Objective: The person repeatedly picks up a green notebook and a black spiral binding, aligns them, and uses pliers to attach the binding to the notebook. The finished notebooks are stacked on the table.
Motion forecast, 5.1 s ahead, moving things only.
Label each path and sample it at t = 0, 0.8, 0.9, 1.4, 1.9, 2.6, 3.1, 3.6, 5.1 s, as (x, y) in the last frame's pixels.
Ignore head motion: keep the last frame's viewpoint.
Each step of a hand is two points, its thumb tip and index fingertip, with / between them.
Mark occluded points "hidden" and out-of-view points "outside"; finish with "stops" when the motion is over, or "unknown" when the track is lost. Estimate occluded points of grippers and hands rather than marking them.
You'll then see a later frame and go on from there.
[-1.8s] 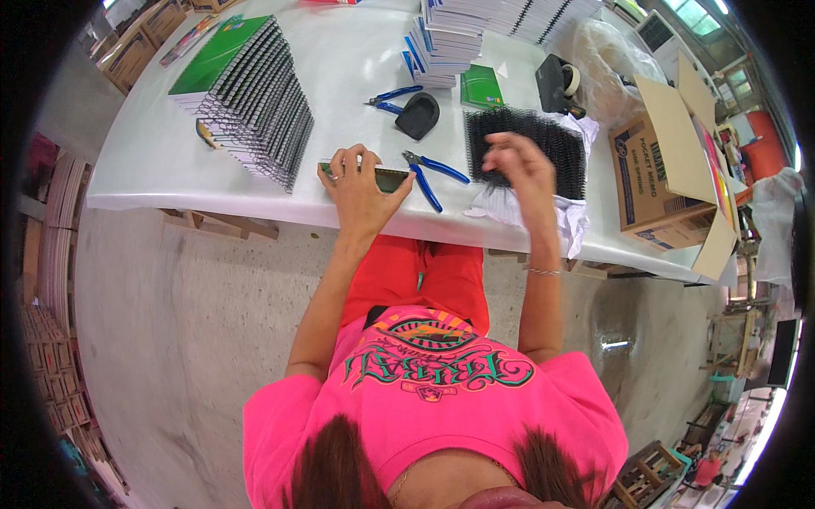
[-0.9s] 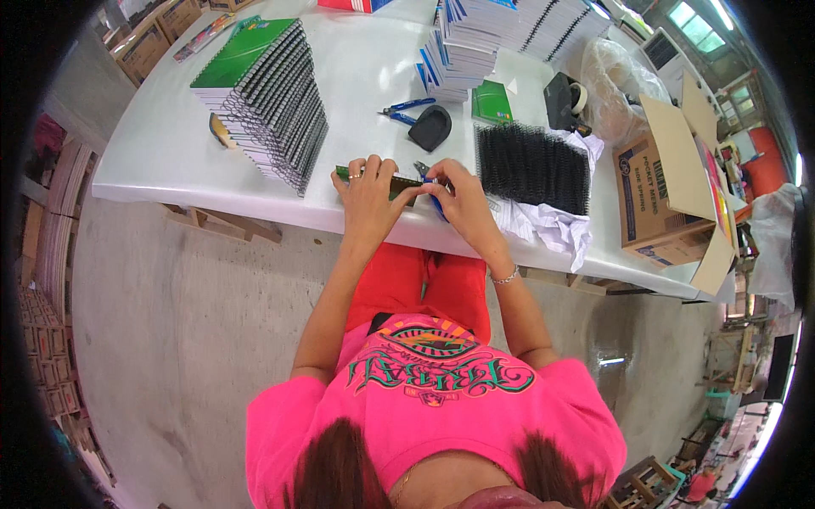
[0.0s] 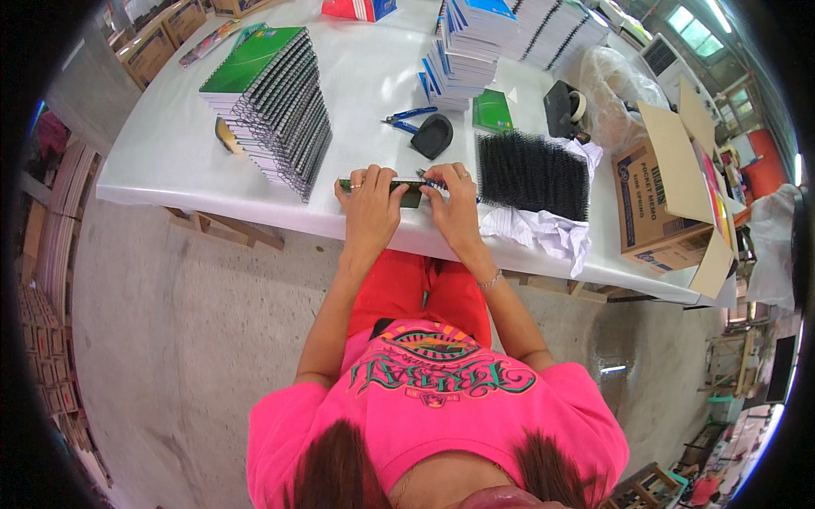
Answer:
black spiral binding coil: (446, 190) (443, 192) (446, 191) (449, 198) (444, 209) (444, 213) (438, 216) (432, 218) (409, 206)
black rounded rubber pad: (433, 136) (433, 136) (433, 136) (433, 136) (431, 136) (436, 189) (423, 185) (409, 190) (372, 181)
left hand: (403, 187)/(392, 179) (403, 191)/(392, 183) (404, 191)/(391, 179) (395, 196)/(365, 174) (390, 198)/(357, 167) (393, 200)/(357, 166) (396, 203)/(352, 153) (397, 208)/(356, 152) (395, 209)/(360, 158)
right hand: (425, 187)/(429, 176) (421, 187)/(423, 180) (420, 186)/(422, 179) (418, 189)/(420, 184) (433, 159)/(440, 146) (449, 186)/(448, 185) (433, 193)/(436, 187) (427, 199)/(433, 189) (391, 197)/(395, 183)

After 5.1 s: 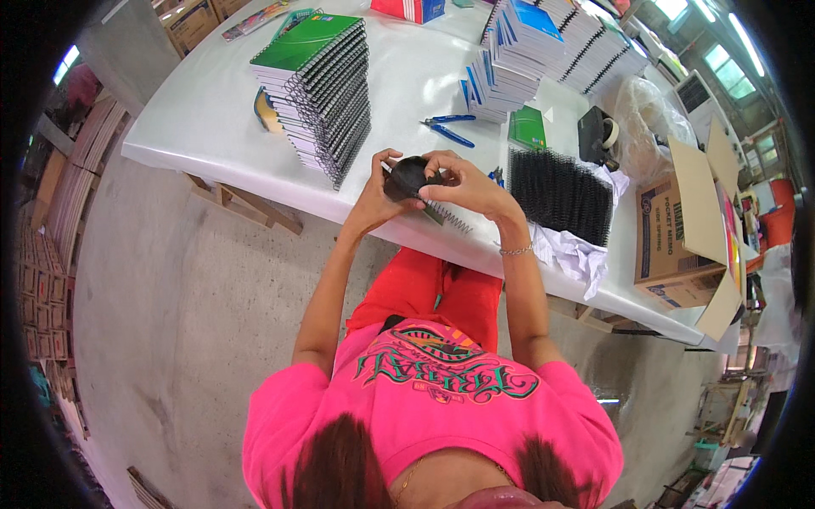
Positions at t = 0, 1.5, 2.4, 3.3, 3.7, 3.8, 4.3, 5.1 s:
green pocket notebook: (414, 200) (414, 175) (420, 173) (412, 135) (302, 10) (303, 22) (311, 34) (319, 35)
black spiral binding coil: (438, 207) (414, 166) (419, 164) (403, 104) (249, 5) (263, 3) (282, 19) hidden
black rounded rubber pad: (409, 177) (447, 153) stops
blue-handled pliers: (497, 179) (473, 182) (394, 207) (492, 164) (477, 167) stops
left hand: (425, 208)/(397, 153) (401, 176)/(393, 164) (384, 180)/(392, 164) (370, 136)/(360, 112) (250, 10)/(236, 13) (256, 13)/(242, 17) (256, 35)/(251, 40) (257, 32)/(283, 34)
right hand: (424, 196)/(430, 183) (462, 192)/(482, 164) (394, 219)/(398, 185) (480, 166)/(499, 152) (467, 165)/(486, 149) (466, 167)/(481, 152) (465, 167)/(470, 160) (464, 168)/(467, 162)

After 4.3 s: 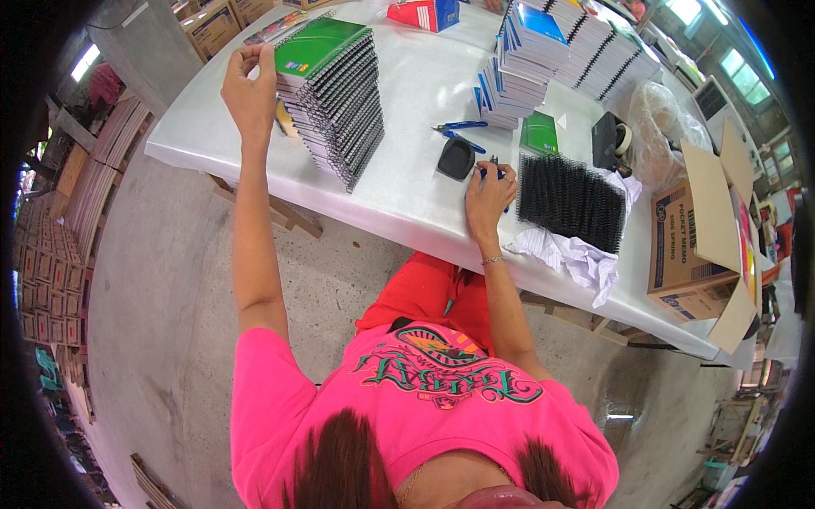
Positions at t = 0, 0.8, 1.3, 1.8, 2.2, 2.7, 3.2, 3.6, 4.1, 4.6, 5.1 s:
green pocket notebook: (540, 132) (540, 132) (540, 132) (540, 132) (533, 131) (568, 110) (454, 188) (432, 197) stops
black spiral binding coil: hidden hidden hidden hidden hidden hidden hidden (622, 226) (639, 226) (511, 214) (506, 221)
left hand: (269, 46)/(264, 50) (268, 43)/(294, 45) (312, 15)/outside (352, 57)/(330, 7) (388, 58)/outside (494, 144)/(490, 104) (447, 182)/(456, 171) (465, 218)/(449, 190) (471, 211)/(448, 190) (470, 211)/(453, 193) (473, 211)/(457, 190)
right hand: (476, 173)/(481, 166) (475, 174)/(478, 169) (474, 173)/(478, 166) (557, 91)/(565, 82) (538, 139)/(549, 136) (570, 133)/(583, 126) (618, 233)/(628, 234) (618, 241)/(625, 243) (641, 235)/(642, 233) (503, 214)/(509, 200) (487, 215)/(489, 206)

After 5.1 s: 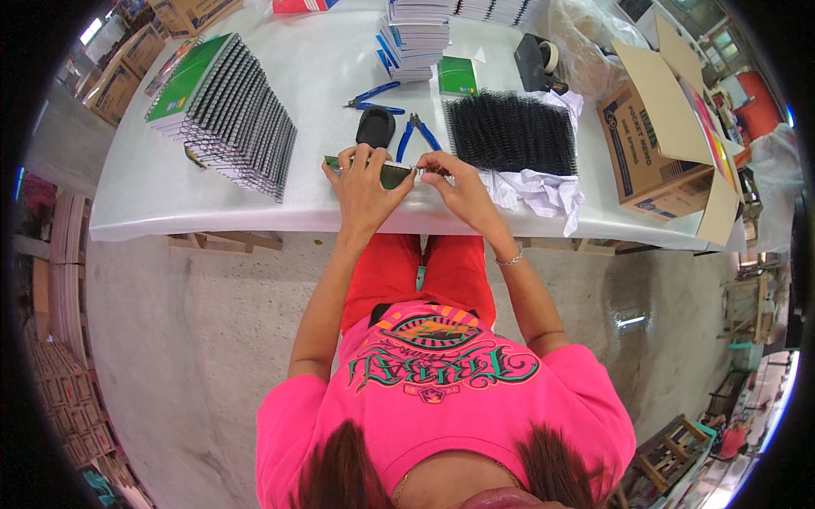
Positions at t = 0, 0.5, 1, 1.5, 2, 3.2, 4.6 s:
green pocket notebook: (369, 172) (376, 175) (370, 176) (372, 187) (394, 188) stops
black spiral binding coil: (446, 176) (445, 171) (435, 177) (431, 207) (435, 217) (432, 205) (410, 193)
black rounded rubber pad: (376, 129) (376, 129) (381, 127) (426, 175) (442, 200) (441, 188) (418, 169)
left hand: (410, 175)/(386, 161) (394, 170)/(374, 143) (375, 175)/(347, 159) (386, 194)/(345, 161) (407, 201)/(372, 161) (406, 198)/(377, 160) (406, 204)/(362, 145)
right hand: (424, 176)/(424, 165) (418, 165)/(422, 164) (389, 147)/(395, 129) (452, 168)/(449, 172) (461, 212)/(467, 204) (465, 201)/(452, 187) (431, 185)/(429, 179)

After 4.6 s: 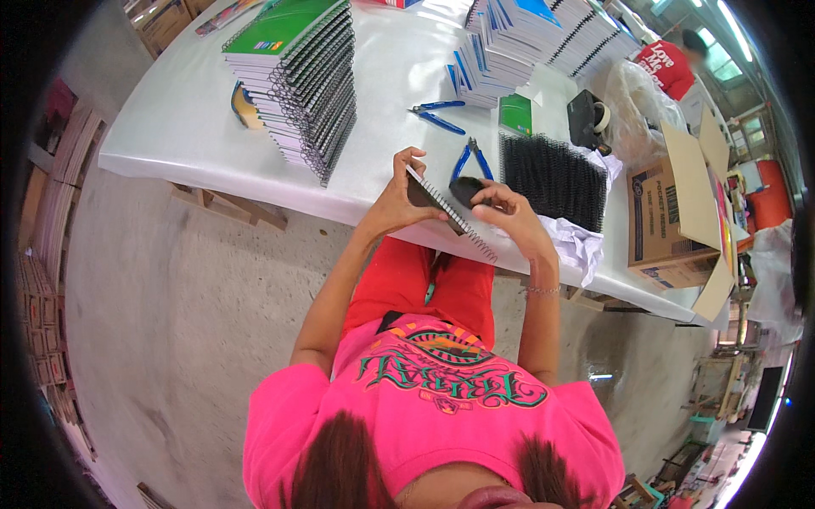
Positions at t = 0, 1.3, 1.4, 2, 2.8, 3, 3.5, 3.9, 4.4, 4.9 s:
green pocket notebook: (434, 204) (432, 181) (434, 181) (422, 171) (450, 183) stops
black spiral binding coil: (453, 214) (441, 171) (443, 171) (421, 153) (456, 168) stops
black rounded rubber pad: (470, 193) (433, 128) stops
blue-handled pliers: (472, 157) (475, 156) (472, 155) (514, 170) (479, 206) (473, 210) (470, 210) (448, 217) stops
left hand: (447, 223)/(419, 155) (417, 179)/(395, 157) (414, 176)/(400, 161) (403, 171)/(398, 166) (431, 186)/(426, 180) (432, 186)/(427, 173) (435, 186)/(432, 172) (427, 189)/(431, 174) stops
right hand: (478, 213)/(475, 205) (469, 163)/(485, 137) (468, 175)/(483, 145) (516, 151)/(527, 143) (473, 207)/(474, 181) (467, 206)/(467, 182) (445, 222)/(470, 187) (435, 230)/(449, 195) (431, 230)/(442, 197) (430, 230)/(442, 200)

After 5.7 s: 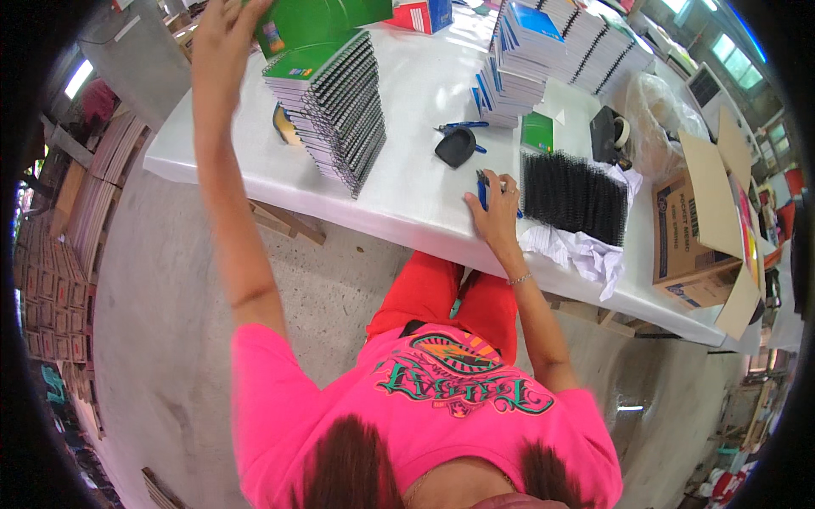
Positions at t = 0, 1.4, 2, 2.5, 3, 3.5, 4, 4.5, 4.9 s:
green pocket notebook: (318, 15) (316, 51) stops
green pocket notebook: (537, 131) (536, 131) (582, 106) (500, 183) (442, 199) stops
black spiral binding coil: hidden hidden hidden hidden (623, 219) (638, 197) (507, 209) stops
left hand: outside outside (470, 148)/(482, 137) (465, 170)/(471, 163) (447, 201)/(442, 186) (473, 212)/(443, 184) (475, 211)/(450, 190) stops
right hand: (468, 197)/(487, 172) (539, 139)/(551, 136) (581, 122)/(592, 115) (607, 208)/(618, 201) (617, 234)/(620, 236) (643, 214)/(642, 207) (491, 211)/(495, 200) stops

